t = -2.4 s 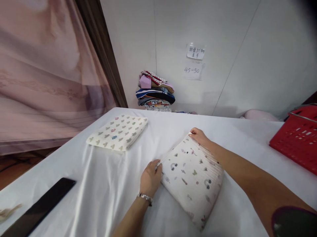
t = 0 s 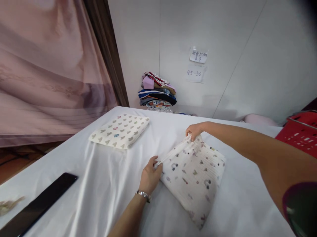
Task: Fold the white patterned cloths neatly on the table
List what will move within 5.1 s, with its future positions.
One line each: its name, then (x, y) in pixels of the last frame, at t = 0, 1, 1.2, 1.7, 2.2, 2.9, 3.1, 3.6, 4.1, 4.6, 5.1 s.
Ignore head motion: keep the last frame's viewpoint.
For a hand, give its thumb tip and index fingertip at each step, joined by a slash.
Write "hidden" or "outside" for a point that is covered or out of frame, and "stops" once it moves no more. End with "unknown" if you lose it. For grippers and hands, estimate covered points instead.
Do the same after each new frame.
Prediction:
white rainbow-print cloth: (192, 176) (179, 150) stops
left hand: (161, 164)/(159, 157) (157, 169)/(162, 163) (155, 170)/(162, 163) (159, 170)/(162, 163) (173, 163)/(175, 165) (172, 163)/(174, 164) (174, 164)/(175, 164) (174, 161)/(176, 162) (172, 164)/(176, 164) (177, 165)/(178, 165) (176, 164)/(177, 164)
right hand: (194, 141)/(189, 138) (206, 165)/(198, 160) (209, 166)/(199, 159) (209, 170)/(201, 164) (200, 162)/(196, 164) (203, 164)/(198, 165) stops

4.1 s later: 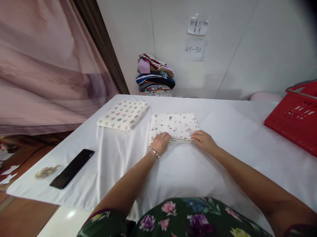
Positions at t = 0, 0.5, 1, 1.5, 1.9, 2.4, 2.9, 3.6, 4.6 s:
left hand: (168, 139)/(171, 139) (171, 140)/(173, 140) (171, 139)/(172, 140) (171, 140)/(172, 140) (169, 141)/(170, 139) (151, 143)/(154, 140) (151, 142)/(153, 141) (152, 145)/(152, 144) (152, 143)/(152, 139)
right hand: (193, 137)/(190, 139) (196, 138)/(191, 140) (194, 139)/(191, 139) (197, 139)/(192, 138) (197, 140)/(191, 138) stops

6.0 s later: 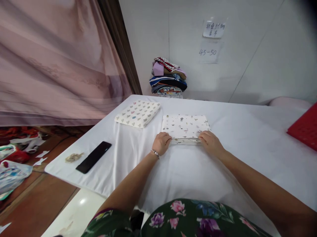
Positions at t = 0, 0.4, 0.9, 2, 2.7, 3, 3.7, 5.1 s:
left hand: (170, 139)/(172, 139) (174, 140)/(175, 138) (174, 140)/(176, 140) (191, 148)/(194, 137) (183, 135)/(182, 128) (183, 136)/(180, 129) unknown
right hand: (201, 138)/(199, 141) (202, 140)/(198, 141) (204, 139)/(201, 142) (202, 137)/(196, 134) (195, 126)/(195, 123) (205, 121)/(206, 122) (204, 120)/(206, 122) (204, 122)/(206, 125)

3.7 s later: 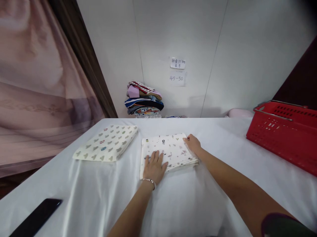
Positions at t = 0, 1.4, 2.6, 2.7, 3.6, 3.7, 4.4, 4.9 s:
right hand: (185, 139)/(187, 140) (185, 141)/(187, 143) (186, 145)/(188, 149) unknown

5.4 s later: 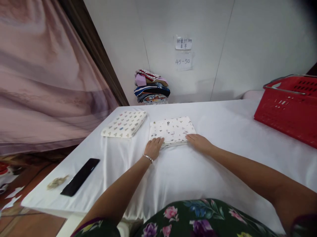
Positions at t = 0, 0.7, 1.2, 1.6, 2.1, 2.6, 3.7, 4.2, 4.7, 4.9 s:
white rainbow-print cloth: (172, 131) (173, 129) (179, 129) (183, 156) (184, 155) (183, 156) (184, 153) (185, 154) (172, 134) (171, 134)
left hand: (157, 146)/(164, 139) (153, 138)/(162, 126) (146, 125)/(153, 109) (156, 134)/(159, 127) (164, 134)/(164, 129) (178, 143)/(174, 133) unknown
right hand: (192, 142)/(185, 137) (190, 141)/(181, 132) (211, 121)/(204, 108) (199, 129)/(195, 121) (193, 131)/(190, 124) (184, 141)/(183, 131) (204, 142)/(209, 138) (202, 143)/(206, 137) (186, 124)/(191, 119) (189, 125)/(192, 123)

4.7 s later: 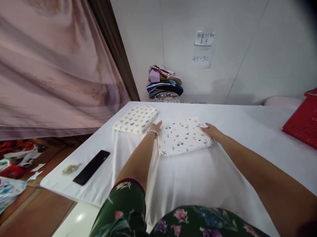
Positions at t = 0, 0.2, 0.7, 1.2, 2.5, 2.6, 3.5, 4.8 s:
left hand: (161, 121)/(157, 123) (162, 129)/(155, 129) (166, 142)/(156, 137) (167, 142)/(157, 137) (167, 142)/(157, 138) (167, 142)/(157, 138) (164, 140)/(157, 137) (161, 139)/(156, 137)
right hand: (200, 127)/(206, 122) (204, 128)/(206, 126) (216, 139)/(214, 140) (215, 142)/(215, 145) (213, 143)/(212, 142) (214, 143)/(213, 142) (215, 142)/(216, 143) (211, 140)/(212, 139)

